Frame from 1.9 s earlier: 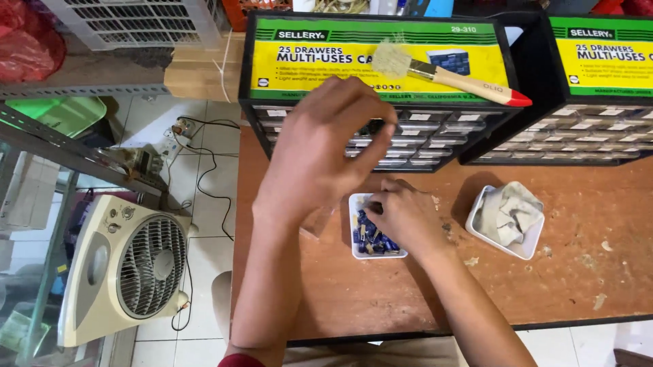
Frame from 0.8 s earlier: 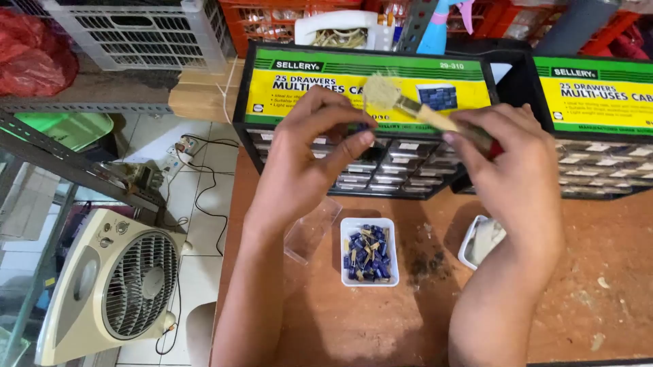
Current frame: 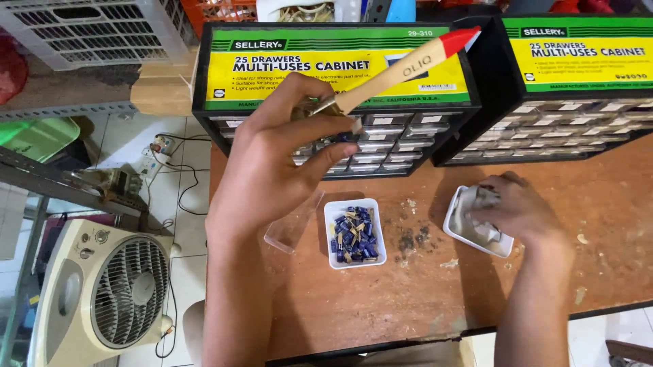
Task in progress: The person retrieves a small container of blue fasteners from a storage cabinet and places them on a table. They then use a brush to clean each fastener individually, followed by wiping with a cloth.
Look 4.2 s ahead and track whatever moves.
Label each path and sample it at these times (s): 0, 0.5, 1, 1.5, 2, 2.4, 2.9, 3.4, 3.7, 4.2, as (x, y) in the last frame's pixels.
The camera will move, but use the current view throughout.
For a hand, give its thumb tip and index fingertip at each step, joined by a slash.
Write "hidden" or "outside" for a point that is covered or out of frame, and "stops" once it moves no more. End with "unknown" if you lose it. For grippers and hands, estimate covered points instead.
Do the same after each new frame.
wooden paintbrush with red tip: (383, 82) (341, 70) (435, 76) (397, 44) (503, 107) (484, 149) (492, 158) (492, 143) (468, 149) (473, 150)
grey cloth: (477, 215) (471, 187) (418, 182) (464, 149) (450, 162) (431, 170) (427, 176) (426, 175) (412, 175) (416, 180)
small blue capacitor with taped leads: (346, 136) (318, 129) (391, 150) (373, 125) (346, 91) (341, 89) (354, 97) (359, 90) (348, 81) (346, 84)
left hand: (355, 147)/(354, 120) (325, 140)/(325, 115) (393, 173)/(400, 142) (382, 146)/(388, 119) (352, 107)/(361, 83) (345, 104)/(346, 80) (339, 102)/(340, 86) (345, 104)/(345, 85) (335, 100)/(316, 81) (334, 101)/(309, 94)
right hand: (477, 219)/(480, 193) (504, 175)/(493, 161) (418, 116)/(418, 123) (500, 115)/(471, 70) (456, 95)/(462, 84) (418, 134)/(424, 109) (419, 136)/(428, 117) (442, 113)/(453, 95) (422, 113)/(433, 96) (418, 115)/(428, 100)

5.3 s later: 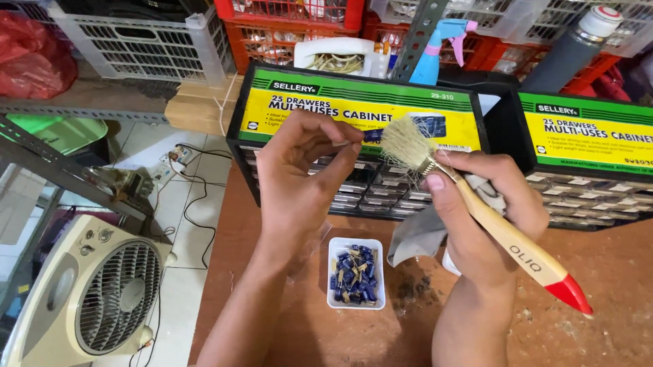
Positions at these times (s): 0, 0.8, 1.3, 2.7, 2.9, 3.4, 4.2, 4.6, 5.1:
wooden paintbrush with red tip: (482, 212) (519, 225) (489, 208) (501, 243) (496, 248) (494, 246) (500, 242) (491, 215) (475, 232)
grey cloth: (428, 226) (457, 240) (430, 235) (438, 250) (434, 252) (431, 250) (435, 251) (424, 241) (421, 251)
small blue capacitor with taped leads: (371, 136) (376, 140) (373, 136) (364, 147) (361, 146) (358, 140) (367, 148) (374, 147) (368, 137)
left hand: (359, 149)/(342, 141) (357, 151)/(343, 147) (357, 152)/(332, 140) (346, 154)/(324, 146) (344, 155)/(322, 145) (339, 152)/(317, 143) (350, 157)/(327, 147) (355, 156)/(330, 150) (348, 147)/(321, 143)
right hand: (434, 174)/(448, 158) (462, 180)/(479, 161) (441, 169)/(456, 157) (449, 198)/(465, 175) (439, 203)/(456, 177) (437, 202)/(454, 179) (445, 198)/(460, 173) (438, 175)/(453, 161) (430, 193)/(443, 175)

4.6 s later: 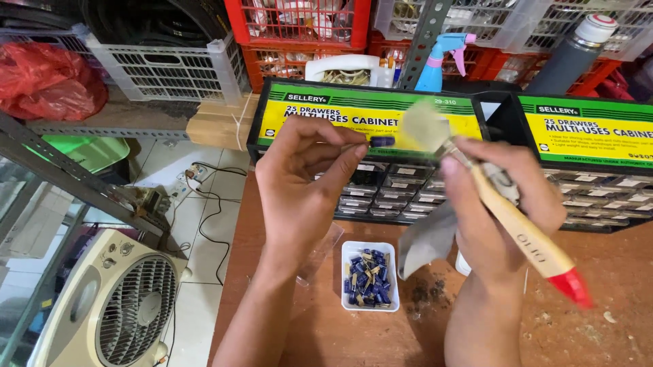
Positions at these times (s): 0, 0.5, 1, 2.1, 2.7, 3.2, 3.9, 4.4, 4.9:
wooden paintbrush with red tip: (495, 202) (480, 216) (475, 204) (468, 187) (454, 202) (475, 188) (495, 208) (490, 218) (486, 207)
grey cloth: (433, 230) (429, 237) (425, 233) (420, 236) (416, 232) (421, 231) (428, 237) (425, 244) (425, 236)
small blue capacitor with taped leads: (381, 141) (375, 132) (377, 123) (404, 163) (404, 162) (416, 158) (379, 136) (381, 135) (384, 126)
left hand: (364, 151)/(341, 144) (357, 142)/(333, 138) (359, 148)/(332, 139) (381, 172)/(359, 156) (387, 166)/(361, 163) (390, 163)/(397, 150) (360, 147)/(365, 139) (357, 150)/(362, 134) (364, 151)/(359, 133)
right hand: (443, 167)/(456, 153) (435, 182)/(447, 165) (430, 166)/(444, 153) (418, 172)/(440, 144) (402, 170)/(438, 151) (429, 162)/(464, 139) (442, 168)/(457, 156) (426, 194)/(432, 176) (433, 175)/(445, 163)

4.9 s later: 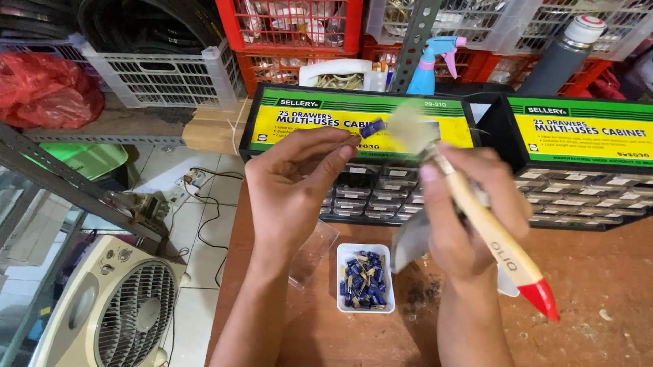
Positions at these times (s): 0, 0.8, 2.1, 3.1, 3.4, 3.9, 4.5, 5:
wooden paintbrush with red tip: (471, 207) (498, 196) (475, 225) (489, 199) (500, 201) (477, 203) (482, 213) (465, 225)
grey cloth: (413, 236) (426, 225) (412, 247) (419, 226) (428, 227) (418, 235) (418, 229) (415, 250)
small blue capacitor with taped leads: (370, 128) (363, 143) (375, 142) (367, 161) (362, 166) (359, 156) (355, 158) (351, 155)
left hand: (352, 153)/(347, 136) (340, 150)/(344, 138) (355, 154)/(355, 139) (360, 164)/(370, 145) (357, 165)/(358, 132) (368, 165)/(351, 131) (370, 166)/(358, 136) (357, 161)/(360, 139)
right hand: (420, 176)/(431, 164) (458, 181)/(473, 163) (406, 197)/(407, 187) (442, 171)/(453, 156) (453, 172)/(469, 162) (429, 174)/(436, 169) (437, 174)/(450, 162) (404, 198)/(407, 190)

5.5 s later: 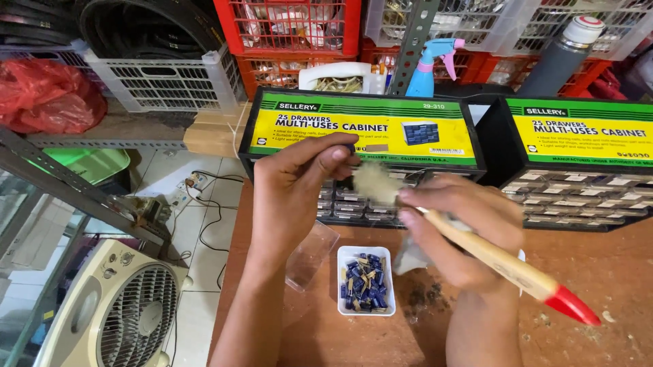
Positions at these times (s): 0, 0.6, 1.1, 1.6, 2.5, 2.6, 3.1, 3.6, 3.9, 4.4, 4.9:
wooden paintbrush with red tip: (469, 242) (490, 236) (488, 234) (486, 237) (476, 229) (477, 230) (492, 225) (495, 228) (482, 220) (481, 208) (459, 225)
grey cloth: (412, 255) (423, 251) (422, 254) (420, 256) (416, 249) (420, 243) (421, 247) (423, 249) (419, 235) (416, 237) (408, 247)
small blue capacitor with taped leads: (350, 150) (339, 151) (361, 161) (363, 152) (355, 144) (357, 145) (366, 161) (367, 157) (369, 152) (372, 139) (381, 139)
left hand: (344, 152)/(353, 138) (347, 157)/(343, 141) (367, 173)/(358, 149) (356, 165)/(359, 142) (349, 159)/(344, 123) (348, 158)/(344, 122) (359, 171)/(352, 139) (351, 159)/(355, 139) (358, 160)/(342, 136) (349, 156)/(340, 143) (352, 160)/(343, 141)
right hand: (401, 211)/(403, 200) (423, 206)/(431, 189) (425, 213)/(434, 198) (409, 220)/(412, 204) (407, 191)/(407, 187) (412, 196)/(416, 186) (423, 200)/(426, 188) (425, 211)/(430, 194) (424, 186)/(433, 172) (436, 169)/(450, 158) (413, 184)/(419, 174)

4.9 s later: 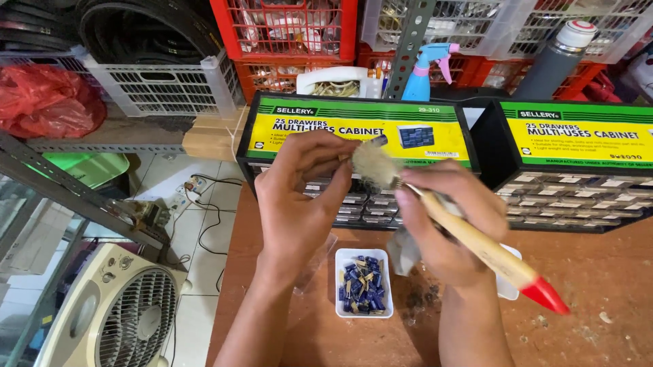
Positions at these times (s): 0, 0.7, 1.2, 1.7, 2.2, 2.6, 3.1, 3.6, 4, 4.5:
wooden paintbrush with red tip: (454, 226) (485, 221) (488, 216) (448, 197) (475, 200) (464, 204) (468, 212) (477, 200) (443, 219) (463, 220)
grey cloth: (404, 248) (412, 236) (421, 236) (410, 236) (427, 230) (430, 233) (426, 244) (424, 237) (404, 242) (414, 244)
small blue capacitor with taped leads: (377, 142) (368, 143) (360, 160) (384, 175) (366, 152) (359, 152) (349, 151) (351, 150) (350, 153) (343, 148)
left hand: (349, 163)/(339, 144) (341, 153)/(337, 139) (346, 156)/(338, 142) (377, 172)/(373, 146) (358, 160)/(366, 139) (359, 168)/(368, 146) (355, 160)/(354, 137) (354, 157)/(356, 138) (352, 156)/(355, 140) (347, 156)/(345, 137)
right hand: (409, 186)/(414, 177) (423, 194)/(425, 185) (440, 185)/(443, 172) (387, 179)/(403, 166) (433, 185)/(449, 167) (425, 192)/(437, 173) (420, 197)/(427, 180) (439, 172)/(453, 160) (400, 197)/(405, 185) (412, 206)/(414, 197)

